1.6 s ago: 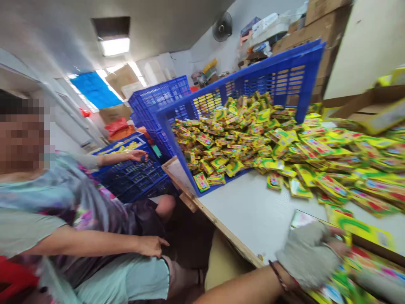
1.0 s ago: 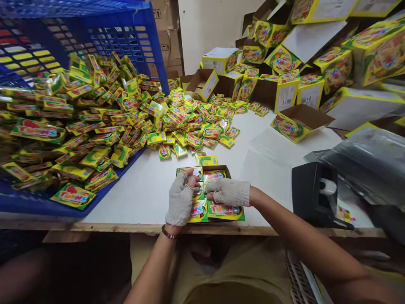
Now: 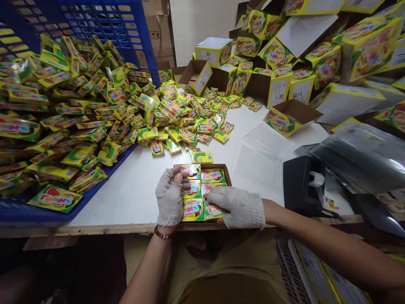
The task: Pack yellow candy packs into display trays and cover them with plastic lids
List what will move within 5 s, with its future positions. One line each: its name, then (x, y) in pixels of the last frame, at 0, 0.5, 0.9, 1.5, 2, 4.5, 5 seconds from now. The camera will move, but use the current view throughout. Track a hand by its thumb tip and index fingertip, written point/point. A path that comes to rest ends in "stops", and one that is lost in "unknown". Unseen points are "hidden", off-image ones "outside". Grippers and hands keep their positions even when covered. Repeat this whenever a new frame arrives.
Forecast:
cardboard display tray: (202, 194) (202, 194) (202, 192) (206, 192) (206, 191) (210, 200) (204, 195)
yellow candy pack: (214, 207) (215, 207) (223, 206) (223, 206) (223, 206) hidden hidden
yellow candy pack: (213, 176) (213, 176) (218, 174) (217, 172) (233, 167) (217, 208) (217, 208)
yellow candy pack: (201, 157) (201, 157) (201, 157) (201, 157) (201, 157) (210, 148) (209, 165)
left hand: (181, 172)/(179, 168) (183, 172)/(182, 168) (184, 172)/(182, 167) (200, 192)/(203, 192) (232, 234)/(225, 221) (178, 184)/(175, 183) (191, 157)/(189, 146)
right hand: (220, 220)/(206, 203) (202, 226)/(199, 194) (202, 196)/(199, 181) (221, 181)/(215, 162) (241, 166)/(221, 157) (207, 143)/(198, 151) (208, 161)/(204, 158)

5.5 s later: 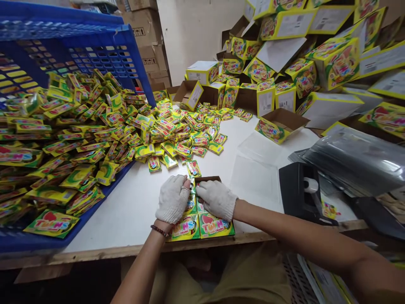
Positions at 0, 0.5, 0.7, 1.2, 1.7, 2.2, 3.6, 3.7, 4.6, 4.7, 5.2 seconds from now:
yellow candy pack: (194, 169) (194, 166) (200, 164) (203, 156) (205, 185) (203, 184) hidden hidden (220, 181) (215, 185) (209, 183)
left hand: (188, 181)/(189, 181) (190, 183)/(189, 182) (190, 183)/(189, 180) (190, 183)/(189, 181) (190, 183)/(189, 181) (191, 184)/(189, 180) (220, 195)/(223, 190) (221, 198)/(224, 193) (190, 200)/(192, 191) (192, 198)/(195, 189) (197, 185)/(199, 189)
right hand: (200, 201)/(198, 196) (191, 177)/(191, 167) (200, 170)/(200, 163) (202, 165)/(200, 154) (205, 196)/(198, 185) (210, 204)/(200, 185) (217, 175)/(209, 174) (215, 170)/(209, 169) (223, 174)/(217, 176) (217, 184)/(214, 188) (210, 199)/(213, 197)

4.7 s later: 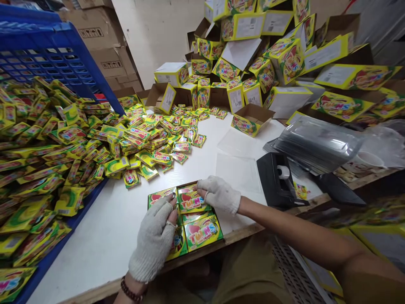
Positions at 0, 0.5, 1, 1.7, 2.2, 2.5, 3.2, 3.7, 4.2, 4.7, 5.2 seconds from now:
yellow candy pack: (192, 198) (189, 196) (188, 191) (189, 187) (187, 193) (187, 194) (186, 192) (188, 194) (192, 190) (200, 189) (200, 189)
left hand: (174, 212)/(177, 201) (179, 196)/(182, 199) (161, 161)/(163, 159) (178, 198)/(183, 186) (172, 195)/(174, 188) (176, 197)/(176, 189) (176, 197)/(178, 188) (176, 197)/(179, 189) (186, 192)/(188, 189) (195, 187)/(197, 186) (194, 187)/(196, 188)
right hand: (199, 190)/(198, 194) (195, 207)/(198, 204) (196, 202)/(195, 198) (193, 180)/(190, 175) (189, 186)/(184, 188) (188, 186)/(183, 188) (188, 186)/(183, 187) (189, 183)/(186, 187) (190, 181)/(183, 176) (202, 178)/(198, 183) (203, 184)/(195, 182)

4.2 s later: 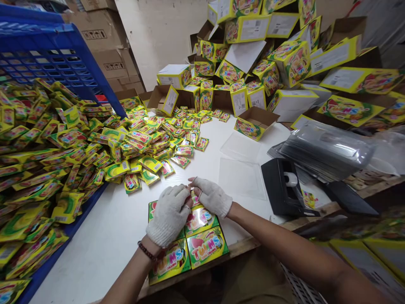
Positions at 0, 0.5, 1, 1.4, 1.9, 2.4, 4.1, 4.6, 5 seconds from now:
cardboard display tray: (187, 233) (187, 233) (187, 230) (188, 227) (188, 226) (187, 228) (184, 219) (185, 224) (185, 229)
yellow candy pack: (196, 198) (203, 197) (204, 196) (204, 194) (204, 196) (202, 198) hidden hidden hidden
left hand: (189, 199)/(191, 196) (199, 194)/(200, 194) (198, 195)/(200, 195) (197, 194)/(199, 195) (197, 193)/(200, 190) (195, 195)/(200, 195) (204, 192)/(200, 198) unknown
right hand: (193, 188)/(186, 183) (205, 185)/(201, 190) (207, 191)/(198, 188) (207, 198)/(205, 187) (207, 191)/(204, 187) (208, 189)/(204, 188) unknown

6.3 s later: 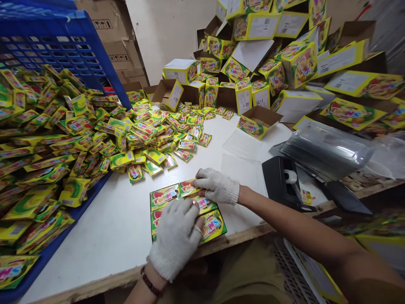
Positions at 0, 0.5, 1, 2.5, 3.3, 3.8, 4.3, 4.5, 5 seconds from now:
clear plastic lid: (243, 174) (243, 174) (243, 174) (188, 217) (191, 217) (191, 215) (189, 218) stops
left hand: (198, 215)/(197, 210) (205, 227)/(203, 218) (190, 205)/(185, 187) unknown
right hand: (198, 192)/(193, 188) (202, 206)/(191, 191) (202, 189)/(197, 175) (189, 255)/(190, 254) (202, 176)/(207, 180) (206, 178)/(207, 173) (212, 191)/(207, 180) (218, 204)/(211, 191) (231, 233)/(231, 225)

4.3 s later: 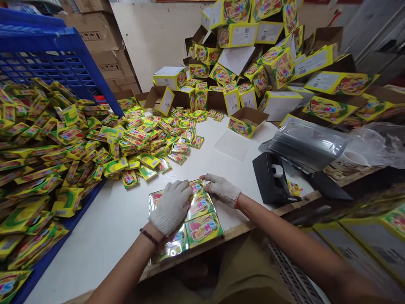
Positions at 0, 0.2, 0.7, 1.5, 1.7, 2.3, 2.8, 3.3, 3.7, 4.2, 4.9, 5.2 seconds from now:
cardboard display tray: (185, 220) (185, 220) (185, 220) (185, 220) (185, 220) (185, 220) (185, 220) (185, 220) (185, 220) (185, 220) (178, 219) (182, 197)
clear plastic lid: (185, 219) (185, 217) (185, 217) (185, 218) (184, 218) (182, 220) (181, 219) (184, 220) (184, 218) (184, 218) (177, 218) (182, 196)
left hand: (185, 198)/(191, 193) (202, 196)/(207, 186) (208, 205)/(211, 189) (214, 219)/(214, 194) (213, 219)/(213, 194) (209, 214)/(211, 192) (209, 213)/(211, 192) (211, 217)/(212, 193) (213, 214)/(209, 190) (204, 200)/(209, 190) (160, 230)/(153, 226) (170, 216)/(166, 226)
right hand: (204, 190)/(199, 180) (210, 202)/(203, 190) (222, 227)/(223, 220) (222, 231)/(223, 227) (224, 235)/(218, 229) (288, 185)/(289, 190) (294, 207)/(297, 216) (251, 214)/(260, 221) (214, 202)/(219, 202) (210, 205)/(216, 204) (209, 237)/(194, 220) (200, 217)/(188, 206)

